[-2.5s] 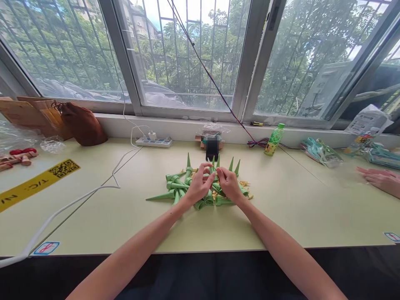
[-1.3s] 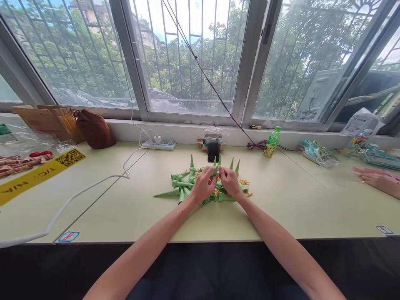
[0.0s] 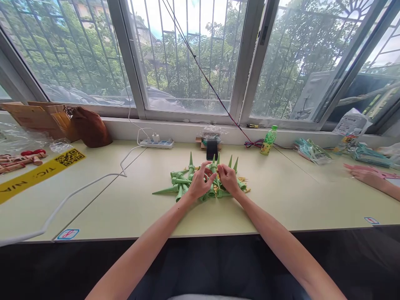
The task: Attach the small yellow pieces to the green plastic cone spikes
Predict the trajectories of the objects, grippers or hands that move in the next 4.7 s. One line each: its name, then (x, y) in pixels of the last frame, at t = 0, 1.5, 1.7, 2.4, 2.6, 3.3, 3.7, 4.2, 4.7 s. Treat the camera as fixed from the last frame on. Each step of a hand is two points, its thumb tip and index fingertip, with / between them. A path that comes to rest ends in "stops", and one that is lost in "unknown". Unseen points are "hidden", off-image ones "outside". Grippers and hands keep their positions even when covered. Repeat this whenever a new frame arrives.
left hand: (216, 174)/(213, 163) (210, 166)/(212, 166) (212, 168)/(212, 166) (216, 178)/(213, 161) (214, 177)/(215, 162) (213, 169)/(214, 168) (216, 172)/(213, 167) stops

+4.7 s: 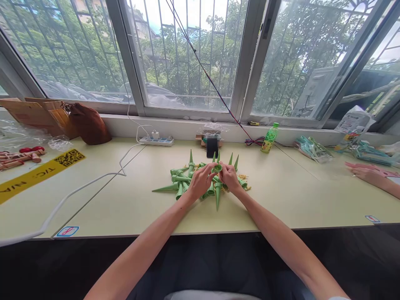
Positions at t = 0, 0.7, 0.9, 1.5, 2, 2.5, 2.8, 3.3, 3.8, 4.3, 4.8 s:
left hand: (215, 173)/(218, 165) (211, 165)/(215, 165) (213, 168)/(215, 164) (217, 174)/(219, 164) (214, 175)/(221, 164) (215, 172)/(217, 160) (212, 167)/(208, 155) (210, 170)/(215, 157) (211, 176)/(214, 156) (211, 177)/(215, 158) (211, 177)/(217, 159)
right hand: (220, 161)/(223, 175) (218, 164)/(221, 174) (218, 164)/(221, 174) (219, 163)/(224, 174) (220, 163)/(224, 174) (220, 162)/(225, 174) (215, 165)/(217, 175) (213, 168)/(217, 175) (212, 169)/(216, 177) (212, 172)/(218, 179) (209, 172)/(216, 175)

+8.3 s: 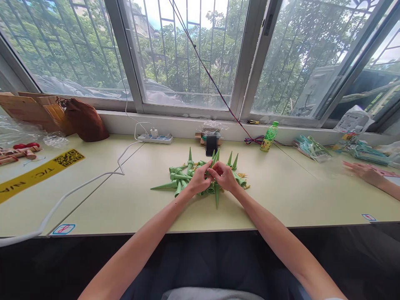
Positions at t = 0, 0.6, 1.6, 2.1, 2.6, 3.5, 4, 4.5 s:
green plastic cone spike: (215, 160) (214, 159) (203, 165) (206, 166) (206, 166) (205, 168) (204, 168) hidden
small yellow piece: hidden hidden hidden (217, 170) (216, 172) (212, 165) stops
left hand: (211, 177)/(215, 160) (211, 174)/(214, 159) (210, 165)/(209, 155) (215, 174)/(214, 167) (217, 176)/(213, 169) (211, 165)/(212, 164) (210, 164)/(211, 167) (209, 164)/(210, 169)
right hand: (209, 170)/(215, 173) (208, 169)/(216, 172) (219, 161)/(221, 169) (218, 168)/(217, 170) (217, 171)/(217, 174) (214, 165)/(213, 166) stops

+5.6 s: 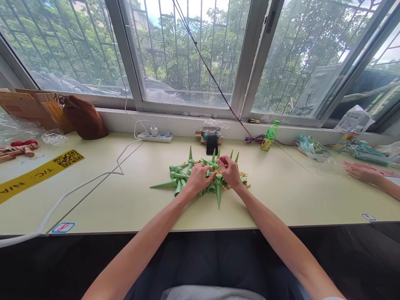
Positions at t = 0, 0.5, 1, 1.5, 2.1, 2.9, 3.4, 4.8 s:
left hand: (216, 173)/(213, 170) (214, 172)/(213, 172) (208, 166)/(209, 163) (206, 165)/(208, 161) (206, 165)/(209, 161) (212, 169)/(211, 159) stops
right hand: (219, 160)/(217, 162) (219, 160)/(217, 162) (218, 160)/(217, 162) (217, 162)/(216, 164) (216, 163)/(214, 164) (214, 164)/(214, 164) (213, 165)/(212, 164) (213, 163)/(214, 169)

